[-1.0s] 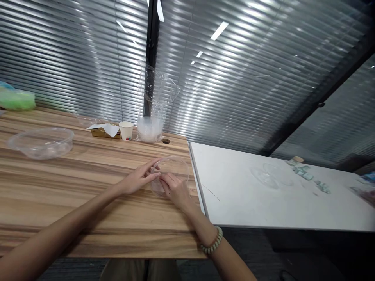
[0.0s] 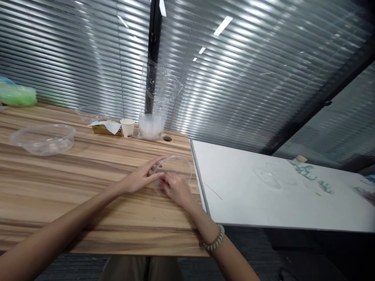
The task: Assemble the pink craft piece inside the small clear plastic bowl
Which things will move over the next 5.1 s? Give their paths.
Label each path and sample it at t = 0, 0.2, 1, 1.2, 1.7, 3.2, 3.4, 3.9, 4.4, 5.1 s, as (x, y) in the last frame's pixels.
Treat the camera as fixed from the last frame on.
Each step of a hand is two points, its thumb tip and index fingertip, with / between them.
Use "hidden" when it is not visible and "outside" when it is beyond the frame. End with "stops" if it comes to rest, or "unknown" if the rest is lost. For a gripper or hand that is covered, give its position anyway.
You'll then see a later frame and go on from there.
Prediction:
right hand: (163, 181)/(159, 181) (163, 181)/(159, 181) (164, 181)/(161, 182) (163, 181)/(161, 182) (163, 178)/(161, 180) (165, 178)/(163, 179) (167, 177)/(162, 179) (169, 175)/(165, 177) (170, 177)/(163, 175) (170, 180)/(167, 182)

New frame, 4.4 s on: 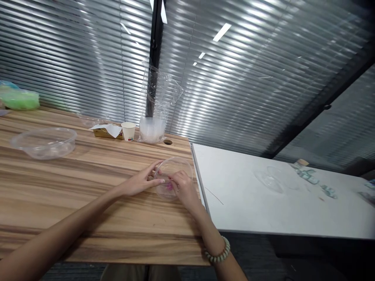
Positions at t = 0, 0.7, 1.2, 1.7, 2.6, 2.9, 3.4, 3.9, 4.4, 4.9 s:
bundle of thin pink craft pieces: (169, 187) (169, 185) (169, 188) (170, 192) (172, 199) (170, 201) (168, 200) (173, 197) stops
right hand: (171, 181)/(163, 179) (171, 184)/(167, 186) (174, 173)/(169, 172) (206, 225)/(202, 216) (193, 191)/(189, 185) (206, 244)/(203, 234) (201, 236)/(202, 239) (209, 202)/(207, 205) (200, 205)/(198, 200) (190, 212)/(189, 214)

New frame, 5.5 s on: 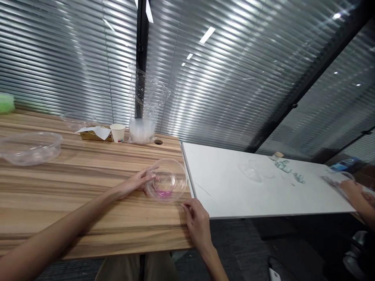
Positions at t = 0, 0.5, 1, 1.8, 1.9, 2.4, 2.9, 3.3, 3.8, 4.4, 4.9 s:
small clear plastic bowl: (166, 180) (167, 183) (167, 182) (165, 177) (165, 178) (166, 179) (162, 170) (110, 131) (116, 139) (152, 163) (155, 170)
bundle of thin pink craft pieces: (165, 194) (165, 195) (165, 195) (163, 190) (163, 192) (164, 192) (162, 184) (117, 145) (111, 149) (148, 175) (148, 179)
left hand: (156, 176)/(159, 167) (156, 180)/(161, 168) (156, 176)/(160, 168) (154, 174)/(157, 166) (154, 174)/(157, 166) (155, 175)/(158, 166) (149, 166)/(153, 160) (94, 134)/(107, 133) (97, 136)/(113, 138) (142, 160)/(143, 159) (143, 166)/(144, 162)
right hand: (187, 206)/(183, 208) (178, 194)/(170, 190) (188, 190)/(186, 186) (190, 186)/(186, 187) (191, 185)/(188, 184) (175, 187)/(169, 186) (180, 187)/(174, 177) (182, 185)/(179, 176) (178, 187)/(175, 179) (172, 163)/(168, 160) (166, 145)/(167, 146)

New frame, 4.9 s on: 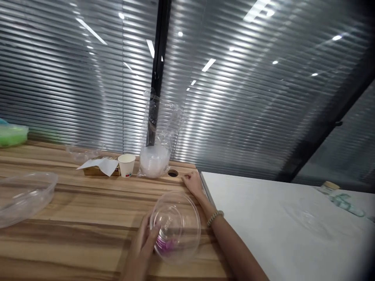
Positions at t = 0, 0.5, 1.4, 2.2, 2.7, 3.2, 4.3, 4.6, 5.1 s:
small clear plastic bowl: (175, 226) (175, 229) (176, 222) (189, 222) (187, 219) (189, 218) (185, 218) stops
bundle of thin pink craft pieces: (166, 245) (165, 245) (168, 236) (178, 236) (176, 234) (180, 230) (178, 227) (178, 230) (177, 231)
left hand: (158, 222)/(158, 209) (158, 221)/(158, 209) (160, 218)/(159, 208) (174, 219)/(171, 204) (173, 215)/(170, 202) (175, 224)/(168, 199) (179, 239)/(169, 200) stops
right hand: (183, 176)/(183, 176) (181, 178)/(181, 178) (203, 186)/(202, 185) (202, 215)/(197, 214) (205, 217)/(203, 207) (212, 214)/(208, 201) (209, 213)/(201, 201) (208, 211)/(200, 201) (207, 210)/(199, 200)

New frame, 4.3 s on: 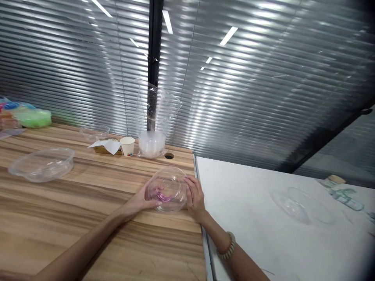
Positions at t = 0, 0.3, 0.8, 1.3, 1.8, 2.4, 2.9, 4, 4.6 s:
small clear plastic bowl: (168, 190) (169, 189) (170, 189) (170, 189) (170, 189) (170, 189) (172, 192) stops
left hand: (160, 203)/(159, 176) (161, 203)/(160, 177) (161, 202)/(160, 177) (162, 201)/(160, 176) (162, 200)/(161, 178) (162, 200)/(161, 178) (165, 204)/(159, 177) (166, 210)/(162, 179) (165, 209)/(162, 179)
right hand: (189, 189)/(183, 178) (189, 187)/(183, 178) (188, 186)/(182, 178) (188, 186)/(182, 178) (188, 186)/(183, 178) (188, 186)/(183, 178) (173, 193)/(169, 191) (165, 200)/(162, 201) (167, 199)/(163, 201)

